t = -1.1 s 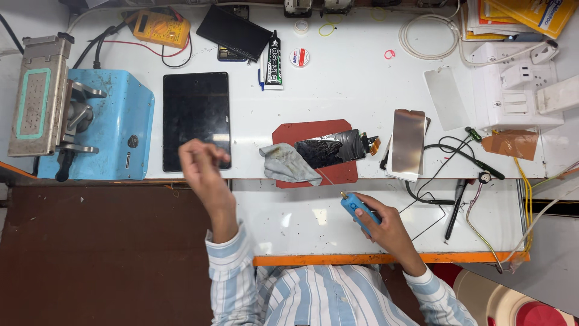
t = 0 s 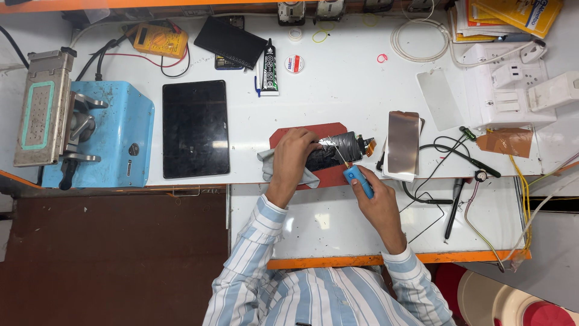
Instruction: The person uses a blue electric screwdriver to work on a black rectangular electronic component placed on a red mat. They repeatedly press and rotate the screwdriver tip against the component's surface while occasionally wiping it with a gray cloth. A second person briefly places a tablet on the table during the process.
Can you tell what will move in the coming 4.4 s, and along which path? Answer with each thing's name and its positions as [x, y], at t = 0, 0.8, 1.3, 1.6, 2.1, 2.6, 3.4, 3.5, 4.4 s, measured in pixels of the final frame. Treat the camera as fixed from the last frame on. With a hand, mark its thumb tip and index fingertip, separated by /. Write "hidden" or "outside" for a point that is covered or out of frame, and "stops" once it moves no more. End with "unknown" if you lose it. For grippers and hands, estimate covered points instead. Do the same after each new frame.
blue electric screwdriver: [357, 180] [348, 170] stops
gray cloth: [306, 177] [306, 177] [306, 177] [306, 177] [306, 177] [306, 177] [306, 177] [304, 178] [301, 146]
left hand: [319, 146]/[314, 142] [309, 138]/[311, 132] [308, 123]/[303, 115] [307, 121]/[303, 114] [302, 125]/[300, 118] [322, 117]/[314, 111] [309, 150]/[303, 138] [301, 164]/[293, 147] [300, 132]/[307, 118]
right hand: [351, 179]/[357, 167] [348, 169]/[350, 161] stops

